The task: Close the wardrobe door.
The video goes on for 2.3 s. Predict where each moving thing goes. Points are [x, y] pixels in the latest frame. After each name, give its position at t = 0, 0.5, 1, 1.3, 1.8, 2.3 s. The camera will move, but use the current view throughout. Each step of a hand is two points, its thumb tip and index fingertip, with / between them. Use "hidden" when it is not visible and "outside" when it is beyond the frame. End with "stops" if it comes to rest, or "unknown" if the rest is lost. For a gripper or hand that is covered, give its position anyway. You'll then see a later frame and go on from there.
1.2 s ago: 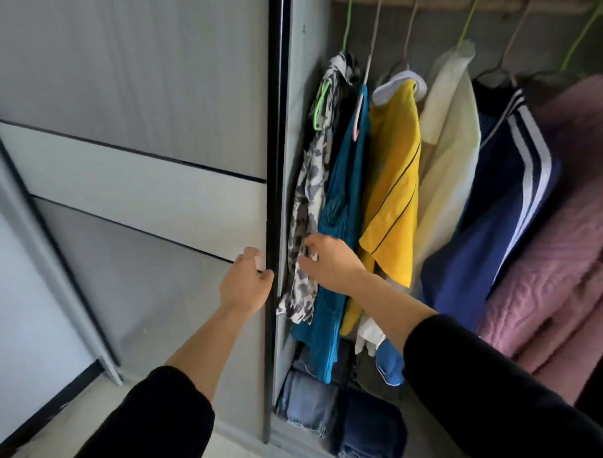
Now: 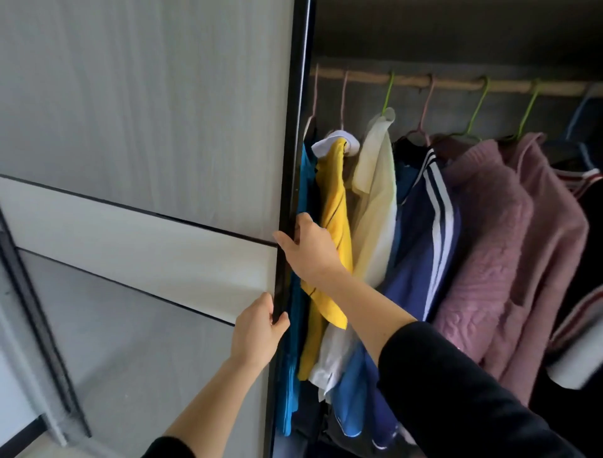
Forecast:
gray sliding wardrobe door with white stripe: [155, 244] [283, 294] [405, 332] [437, 340] [480, 351] [486, 354]
left hand: [284, 312]/[267, 320] [426, 354]/[412, 363] [488, 368]/[482, 277] [533, 387]/[530, 290] [601, 395]/[599, 305] outside
right hand: [277, 228]/[295, 217] [442, 266]/[448, 256] outside outside outside outside

